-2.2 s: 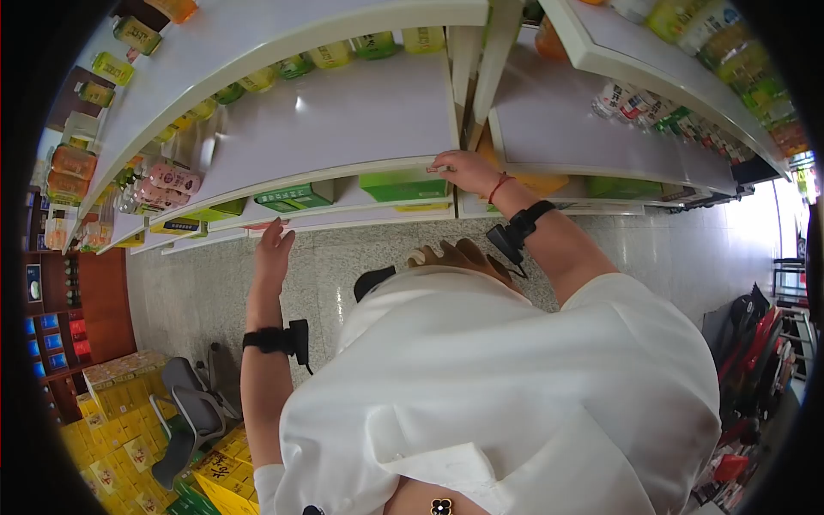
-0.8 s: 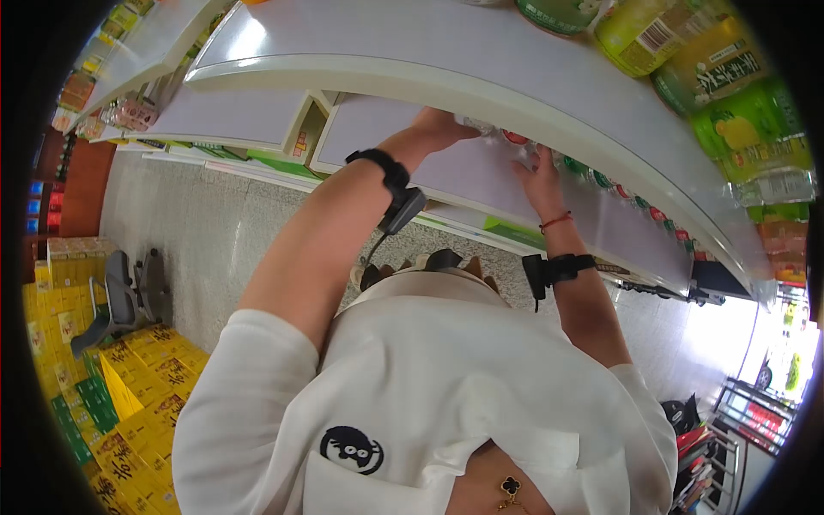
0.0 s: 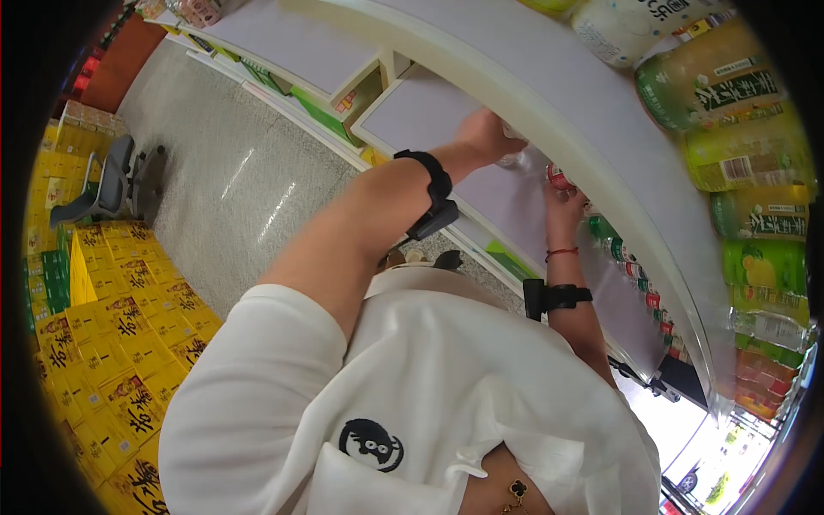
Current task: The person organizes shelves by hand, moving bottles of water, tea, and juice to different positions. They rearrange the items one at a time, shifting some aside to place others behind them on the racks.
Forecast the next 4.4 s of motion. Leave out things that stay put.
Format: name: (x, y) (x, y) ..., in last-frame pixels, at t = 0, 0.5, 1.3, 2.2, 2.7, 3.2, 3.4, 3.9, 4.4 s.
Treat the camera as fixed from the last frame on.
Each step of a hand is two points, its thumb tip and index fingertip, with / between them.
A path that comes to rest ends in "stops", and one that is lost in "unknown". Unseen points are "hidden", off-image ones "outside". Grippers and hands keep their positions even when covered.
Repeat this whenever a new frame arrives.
white-capped soda water bottle: (512, 144) (390, 78) (384, 83) stops
red-capped water bottle: (560, 178) (559, 166) (426, 66) (410, 57) (406, 80) stops
white-capped soda water bottle: (588, 203) (588, 203) (588, 203) (588, 203) (588, 203) (588, 203) (588, 203) (589, 233) (568, 212)
green soda bottle: (600, 229) (600, 229) (600, 229) (600, 229) (600, 229) (600, 229) (600, 229) (614, 262) (603, 245)
left hand: (520, 142)/(513, 118) (400, 104)/(375, 78) (389, 119)/(376, 93) (390, 123)/(375, 100) (384, 143)/(366, 115) (427, 190)/(432, 165) (475, 213)/(480, 177) (595, 227)/(598, 200) (577, 207)/(572, 179)
right hand: (547, 186)/(572, 174) (544, 171)/(571, 162) (414, 94)/(426, 74) (408, 104)/(415, 76) (464, 182)/(467, 155) (555, 258)/(563, 246) (577, 259)/(594, 254) (598, 256)/(609, 241) (590, 244)/(597, 232)

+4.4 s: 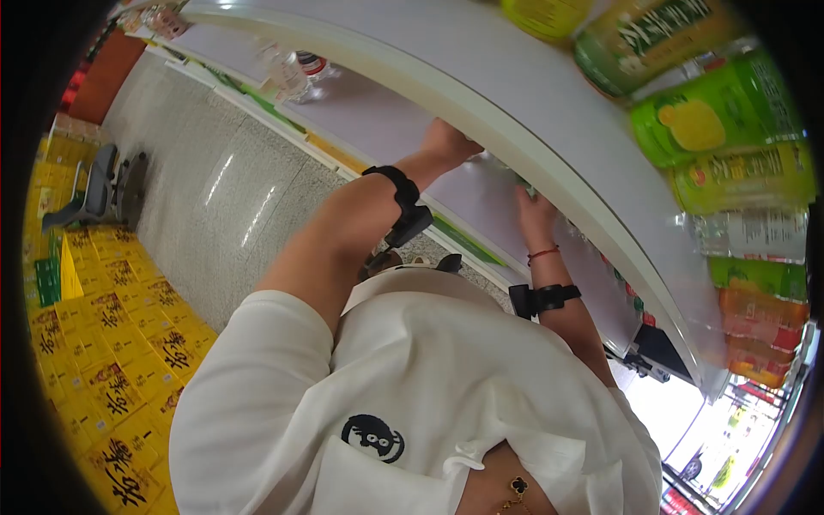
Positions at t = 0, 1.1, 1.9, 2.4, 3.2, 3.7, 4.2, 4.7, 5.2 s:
white-capped soda water bottle: (480, 156) (314, 68) (309, 73) stops
green soda bottle: (529, 189) (527, 145) (381, 65) (353, 41) (340, 36) (334, 49) stops
green-capped water bottle: (553, 190) (553, 190) (553, 190) (553, 190) (553, 190) (553, 190) (553, 190) (560, 211) (546, 195)
left hand: (487, 148)/(480, 122) (331, 94)/(305, 79) (321, 104)/(299, 94) (322, 106)/(299, 98) (323, 106)/(300, 98) (327, 114)/(300, 104) (471, 166)/(453, 134) (571, 206)/(574, 182) (550, 199)/(543, 170)
right hand: (516, 191)/(525, 179) (510, 147)/(537, 143) (370, 93)/(385, 74) (341, 83)/(344, 69) (335, 70)/(342, 56) (364, 115)/(375, 80) (551, 247)/(559, 233) (572, 258)/(591, 235) (556, 238)/(582, 221)

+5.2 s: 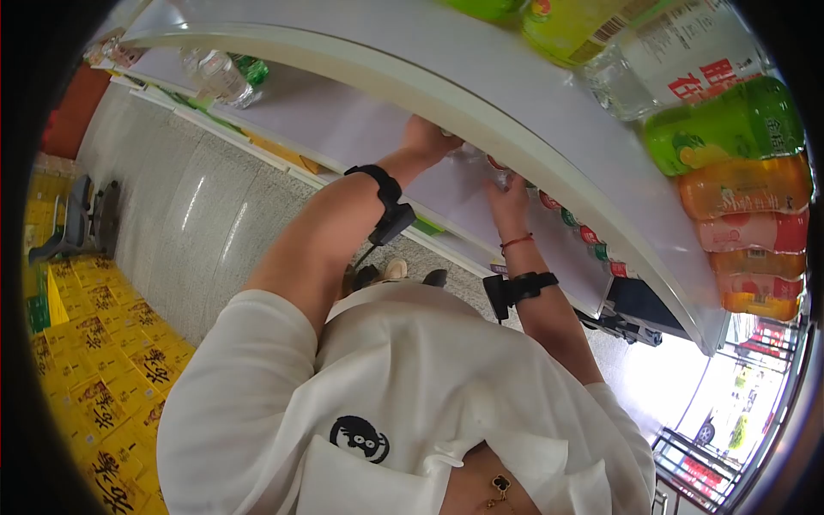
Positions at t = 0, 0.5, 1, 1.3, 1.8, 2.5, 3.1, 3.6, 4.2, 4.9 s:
green-capped water bottle: (452, 136) (299, 90) (244, 78) (242, 77) (253, 83) (254, 81) (254, 81) (253, 81) (244, 85) (244, 85)
red-capped water bottle: (500, 170) (505, 158) (517, 154) (521, 150) (476, 120) (285, 51) (283, 48) (268, 71) stops
left hand: (461, 141)/(450, 115) (315, 113)/(292, 105) (259, 95)/(240, 95) (254, 92)/(232, 94) (258, 112)/(238, 104) (258, 110)/(238, 107) (260, 108)/(238, 106) (263, 108)/(239, 105) (321, 131)/(303, 121) (507, 203)/(508, 177)
right hand: (478, 183)/(508, 163) (473, 167)/(507, 151) (482, 152)/(513, 154) (484, 144)/(514, 157) (443, 123)/(470, 120) (274, 94)/(290, 72) (279, 69)/(279, 67) (291, 101)/(298, 72) (445, 190)/(444, 174) (543, 229)/(547, 219)

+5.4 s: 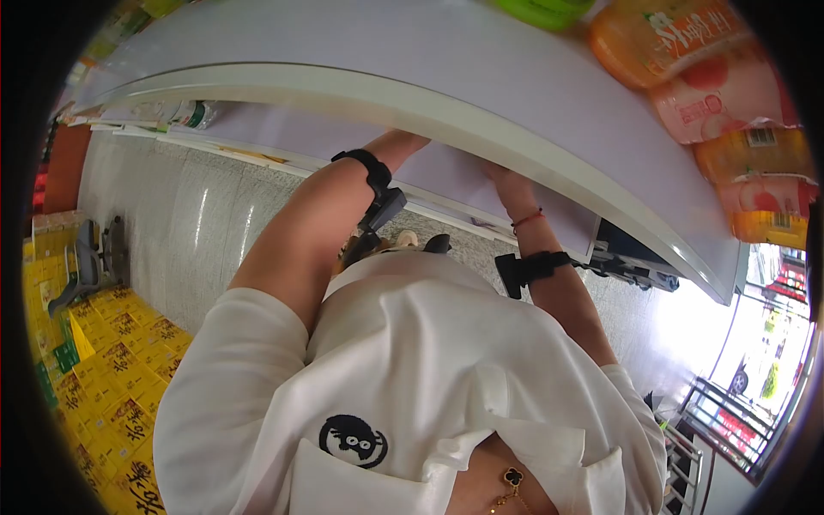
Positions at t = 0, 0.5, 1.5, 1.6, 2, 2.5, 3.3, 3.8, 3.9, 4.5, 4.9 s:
green-capped water bottle: hidden (310, 102) (187, 103) (182, 105) (180, 106) (190, 105) (187, 104) (194, 103) stops
red-capped water bottle: hidden (489, 141) (482, 115) (470, 107) (311, 75) (228, 69) (241, 53) (218, 89) stops
green-capped water bottle: (528, 139) (528, 139) (528, 139) (528, 139) (528, 139) (528, 139) (528, 139) (528, 139) (528, 139) (528, 139) (520, 163)
left hand: (452, 119)/(442, 100) (334, 111)/(310, 102) (219, 110)/(202, 115) (214, 111)/(197, 120) (211, 113)/(195, 121) (222, 124)/(203, 126) (220, 124)/(201, 125) (229, 123)/(210, 125) (231, 128)/(214, 131) (464, 151)/(452, 115) (541, 150)/(543, 139)
right hand: (486, 164)/(491, 153) (480, 147)/(490, 136) (475, 117)/(502, 115) (462, 111)/(485, 107) (315, 98)/(326, 84) (236, 100)/(242, 80) (239, 83)/(238, 76) (269, 123)/(275, 107) (296, 134)/(299, 119) (531, 199)/(546, 186) (538, 191)/(559, 175)

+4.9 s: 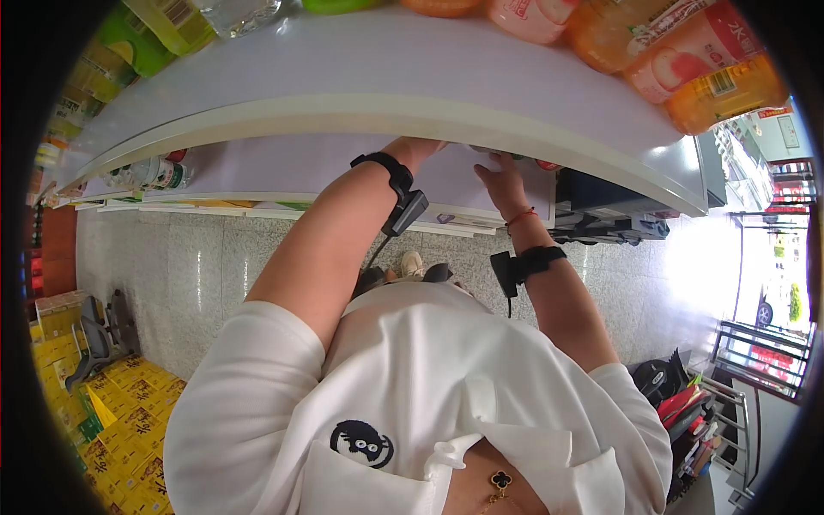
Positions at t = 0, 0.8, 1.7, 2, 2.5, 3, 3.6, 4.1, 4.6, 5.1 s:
green-capped water bottle: (442, 144) (260, 132) (165, 162) (165, 162) (175, 162) (176, 160) (172, 165) stops
red-capped water bottle: (483, 151) (485, 133) (304, 110) (226, 124) (197, 122) (181, 126) (185, 138) stops
green-capped water bottle: (514, 141) (514, 141) (514, 141) (514, 141) (514, 141) (514, 141) (514, 141) (514, 141) (527, 158) (500, 151)
left hand: (459, 125)/(460, 115) (282, 141)/(255, 139) (183, 166)/(167, 175) (185, 168)/(166, 178) (196, 179)/(178, 185) (200, 180)/(181, 182) (205, 194)/(188, 195) (391, 161)/(376, 135) (537, 163)/(532, 142) (508, 161)/(495, 136)
right hand: (476, 168)/(495, 148) (461, 141)/(482, 124) (299, 128)/(309, 113) (231, 152)/(238, 129) (202, 159)/(206, 137) (183, 164)/(187, 138) (254, 165)/(254, 144) (496, 187)/(503, 177) (541, 172)/(561, 161) (532, 158)/(547, 149)

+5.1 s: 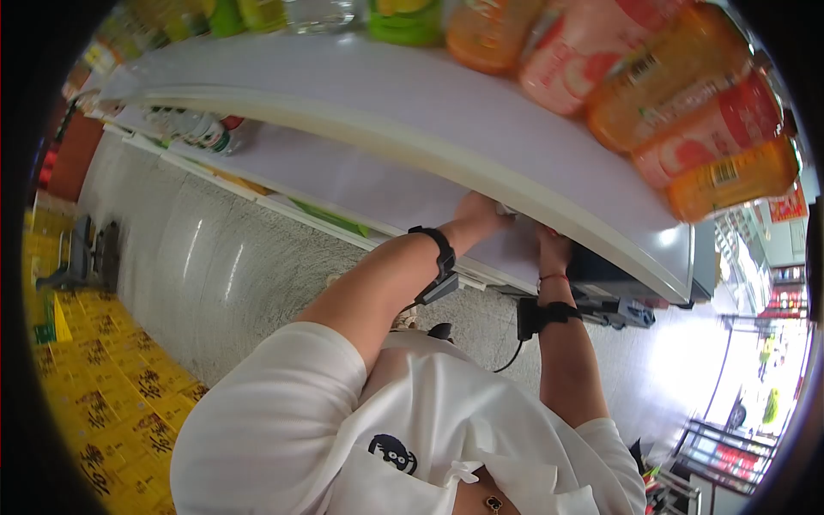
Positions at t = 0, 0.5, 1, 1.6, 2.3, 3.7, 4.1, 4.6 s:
green-capped water bottle: (506, 209) (275, 137) (222, 125) (230, 129) (225, 126) (218, 130) stops
red-capped water bottle: (551, 230) (544, 211) (332, 136) (243, 114) (231, 106) (228, 116) stops
left hand: (511, 219)/(506, 194) (294, 160)/(272, 151) (240, 141)/(221, 137) (242, 158)/(222, 151) (237, 156)/(220, 150) (212, 184)/(197, 173) (128, 199)/(114, 189) (90, 188)/(80, 177)
right hand: (536, 224)/(553, 219) (522, 212)/(537, 213) (345, 162)/(362, 150) (267, 146)/(277, 128) (253, 140)/(260, 126) (275, 162)/(277, 146) (285, 199)/(281, 186) (221, 214)/(199, 184)

